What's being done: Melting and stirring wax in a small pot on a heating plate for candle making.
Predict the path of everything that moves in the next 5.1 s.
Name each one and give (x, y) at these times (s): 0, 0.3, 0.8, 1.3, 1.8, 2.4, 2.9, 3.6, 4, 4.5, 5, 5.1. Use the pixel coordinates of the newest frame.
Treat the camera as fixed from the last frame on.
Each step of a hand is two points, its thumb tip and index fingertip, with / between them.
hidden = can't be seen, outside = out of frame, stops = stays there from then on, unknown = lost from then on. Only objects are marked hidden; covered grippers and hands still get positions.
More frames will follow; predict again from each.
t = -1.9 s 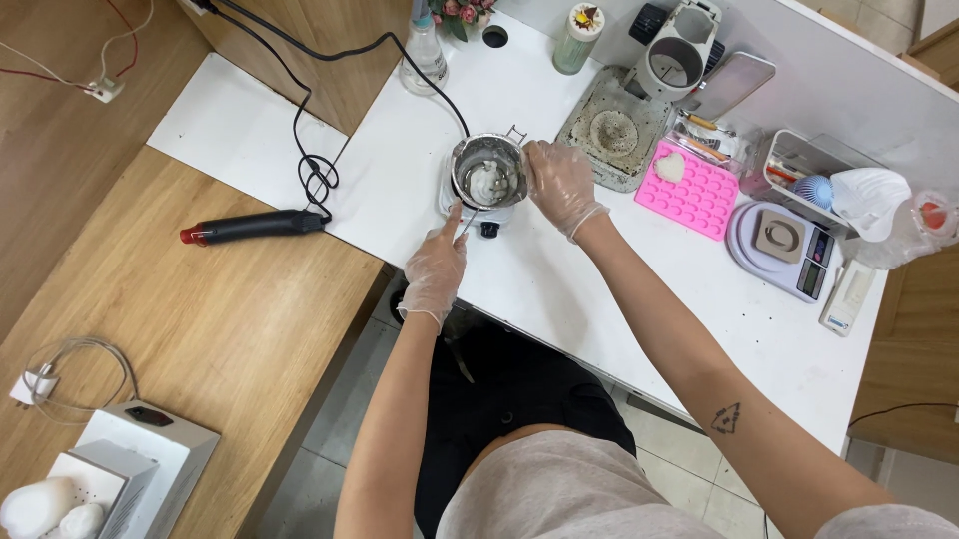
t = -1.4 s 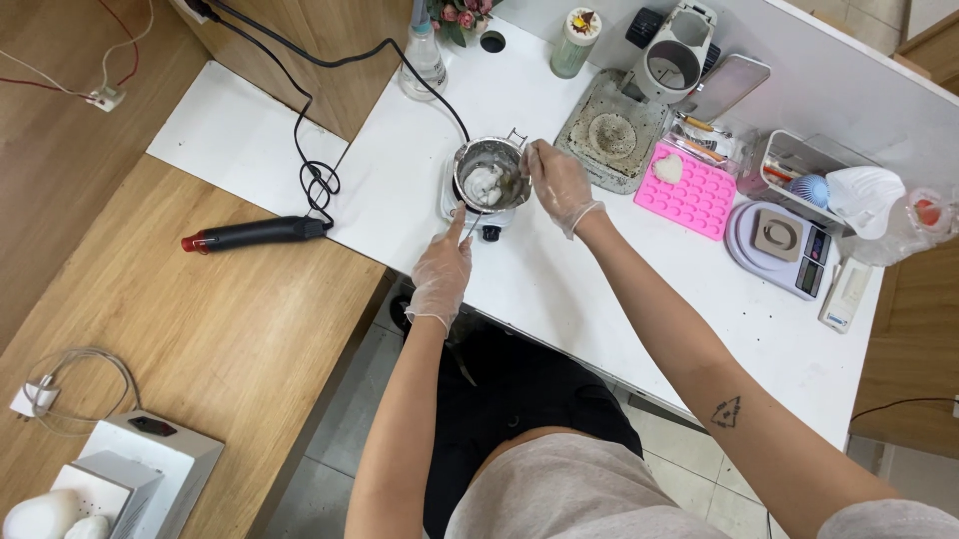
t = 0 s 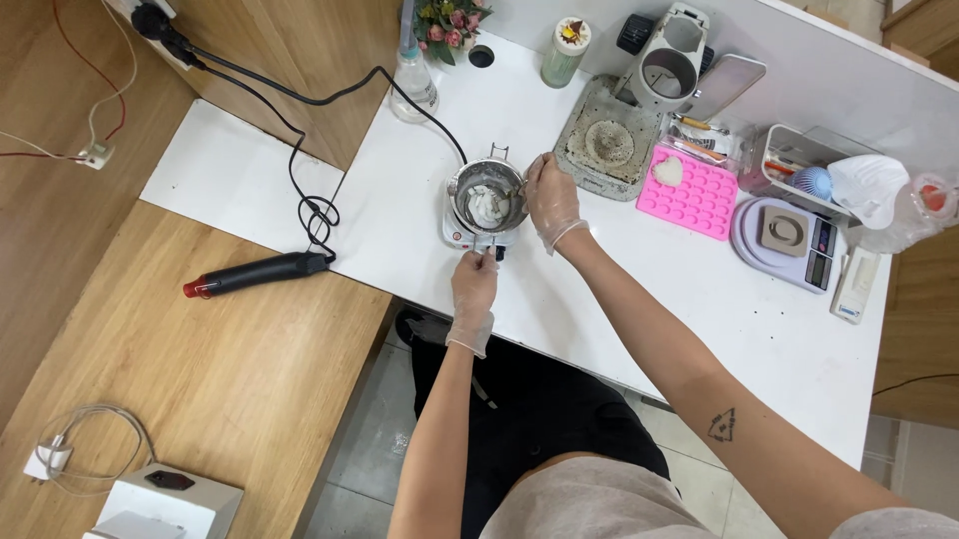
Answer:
gold stirring spoon: (517, 189) (517, 184) (514, 177) (499, 182) (479, 192) (512, 188) (492, 190) (500, 197) (516, 186) stops
left hand: (495, 253)/(491, 269) (498, 247)/(494, 269) (499, 249)/(487, 277) (493, 251)/(470, 277) (487, 248)/(467, 287) (482, 245)/(459, 283) (484, 244)/(464, 284) (487, 245)/(464, 285) (484, 247)/(456, 277) (454, 239)/(437, 216) (425, 228)/(438, 194) (425, 229)/(434, 200)
right hand: (535, 160)/(536, 171) (536, 154)/(534, 164) (531, 140)/(524, 156) (510, 141)/(504, 157) (483, 163)/(482, 182) (518, 170)/(511, 183) (504, 155)/(497, 173) (513, 168)/(506, 190) (527, 160)/(517, 177) (529, 188)/(527, 184) (530, 195)/(532, 193) (530, 194)/(530, 192)

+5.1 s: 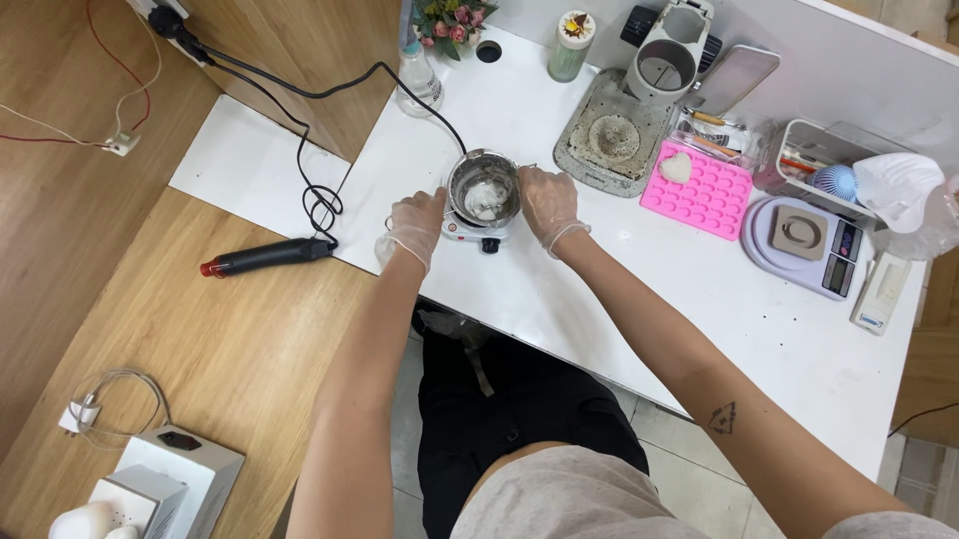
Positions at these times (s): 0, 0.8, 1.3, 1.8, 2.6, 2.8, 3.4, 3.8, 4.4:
gold stirring spoon: (512, 181) (508, 185) (499, 186) (509, 186) (492, 192) (495, 188) (505, 189) (515, 187) (502, 178)
left hand: (427, 220)/(436, 192) (423, 221)/(440, 192) (426, 219)/(442, 192) (425, 222)/(442, 191) (425, 201)/(445, 180) (423, 197)/(451, 174) (421, 177)/(457, 164) stops
right hand: (527, 185)/(527, 183) (513, 191)/(512, 190) (511, 191)/(506, 185) (513, 187)/(506, 182) (512, 198)/(499, 190) (510, 194)/(497, 186) (522, 195)/(506, 193) (534, 187)/(520, 183) (515, 187)/(501, 174)

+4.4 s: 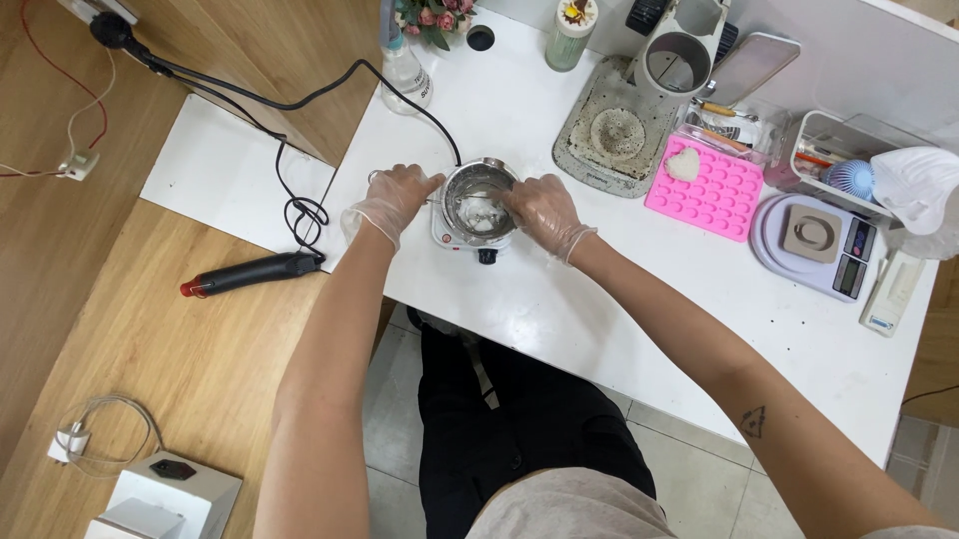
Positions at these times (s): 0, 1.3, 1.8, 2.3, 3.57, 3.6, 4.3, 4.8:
gold stirring spoon: (494, 199) (484, 210) (495, 181) (488, 188) (484, 201) (484, 200) (484, 202) (513, 191)
right hand: (509, 209)/(493, 195) (507, 213)/(493, 205) (512, 192)/(500, 179) (514, 199)/(492, 188) (512, 208)/(495, 200) (513, 205)/(494, 197) (514, 206)/(492, 202) (525, 204)/(516, 202)

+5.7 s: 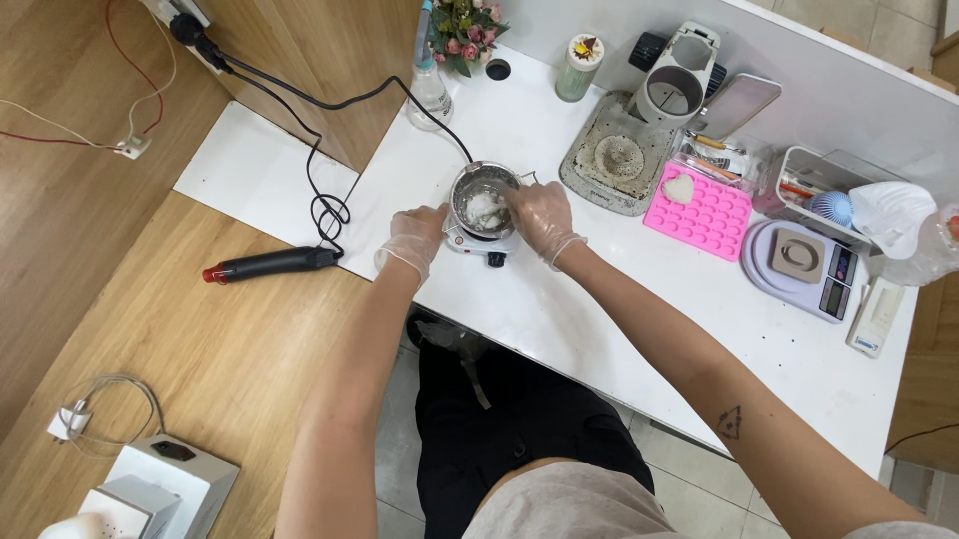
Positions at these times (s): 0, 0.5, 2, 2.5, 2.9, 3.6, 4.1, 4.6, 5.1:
gold stirring spoon: (501, 201) (484, 209) (516, 222) (503, 194) (503, 203) (498, 201) (482, 186) (502, 189) (501, 194)
left hand: (441, 235)/(444, 207) (444, 239)/(442, 213) (505, 250)/(512, 268) (508, 247)/(518, 268) (508, 244)/(517, 265) (502, 242)/(511, 265) stops
right hand: (508, 202)/(503, 196) (499, 211)/(493, 205) (527, 215)/(523, 212) (523, 216)/(509, 193) (524, 230)/(512, 203) (518, 213)/(518, 209) (503, 187)/(493, 177) (522, 191)/(518, 186) (524, 195)/(525, 194)

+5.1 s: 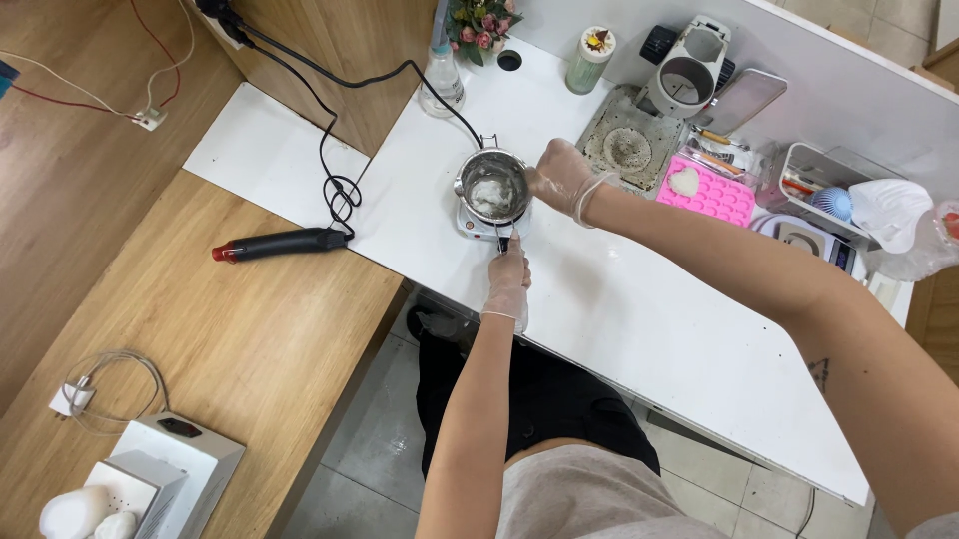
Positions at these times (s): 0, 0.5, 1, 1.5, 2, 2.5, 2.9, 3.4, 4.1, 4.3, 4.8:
gold stirring spoon: (523, 180) (522, 180) (515, 174) (523, 178) (527, 185) (520, 194) (511, 201) (516, 180) (517, 190) (523, 180) (534, 178)
left hand: (515, 230)/(520, 256) (515, 230)/(523, 255) (514, 231)/(519, 256) (514, 232)/(520, 257) (513, 232)/(519, 257) (509, 229)/(515, 256) (507, 227)/(512, 253) (506, 232)/(511, 258) (505, 237)/(504, 266) (504, 235)/(503, 264) (502, 232)/(492, 264)
right hand: (545, 181)/(547, 180) (545, 181)/(530, 169) (538, 179)/(532, 171) (547, 184)/(539, 170) (554, 197)/(554, 188) (548, 204)/(547, 195) (542, 221)/(539, 210) (529, 194)/(520, 180) (530, 199)/(529, 193) (533, 187)/(537, 190) (547, 188)/(539, 180)

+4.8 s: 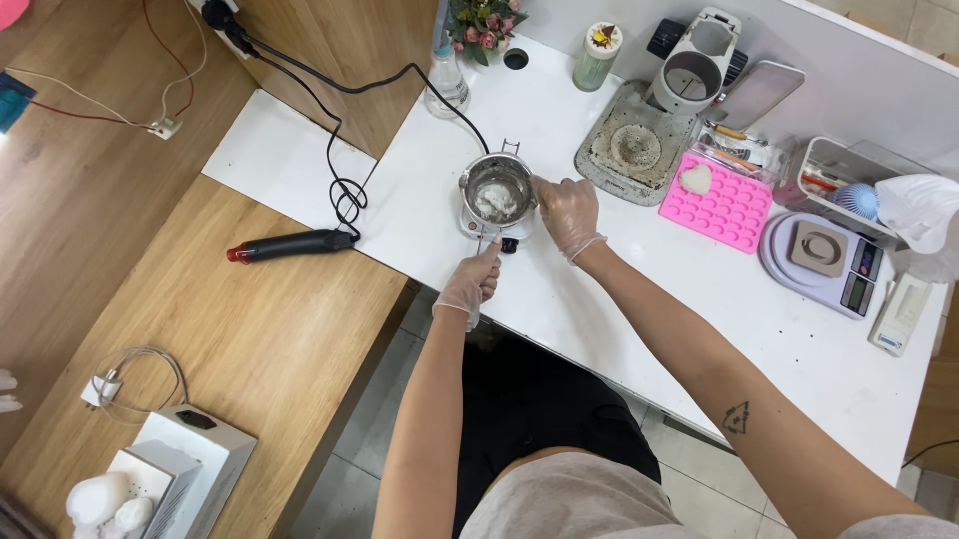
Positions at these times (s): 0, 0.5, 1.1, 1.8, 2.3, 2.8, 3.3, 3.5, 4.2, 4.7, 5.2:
gold stirring spoon: (527, 180) (524, 185) (506, 198) (529, 184) stops
left hand: (500, 233)/(489, 265) (502, 233)/(492, 266) (501, 233)/(491, 266) (500, 237)/(490, 268) (500, 232)/(491, 264) (499, 231)/(489, 263) (494, 237)/(498, 255) (483, 237)/(486, 246) (485, 250)/(499, 253) stops
right hand: (541, 190)/(533, 182) (536, 196)/(530, 187) (532, 204)/(517, 196) (555, 193)/(545, 189) (535, 194)/(542, 198) (527, 193)/(535, 199) (541, 187)/(540, 185) (549, 178)/(540, 173) (557, 165)/(559, 155) (512, 240)/(500, 245) (505, 244)/(517, 244)

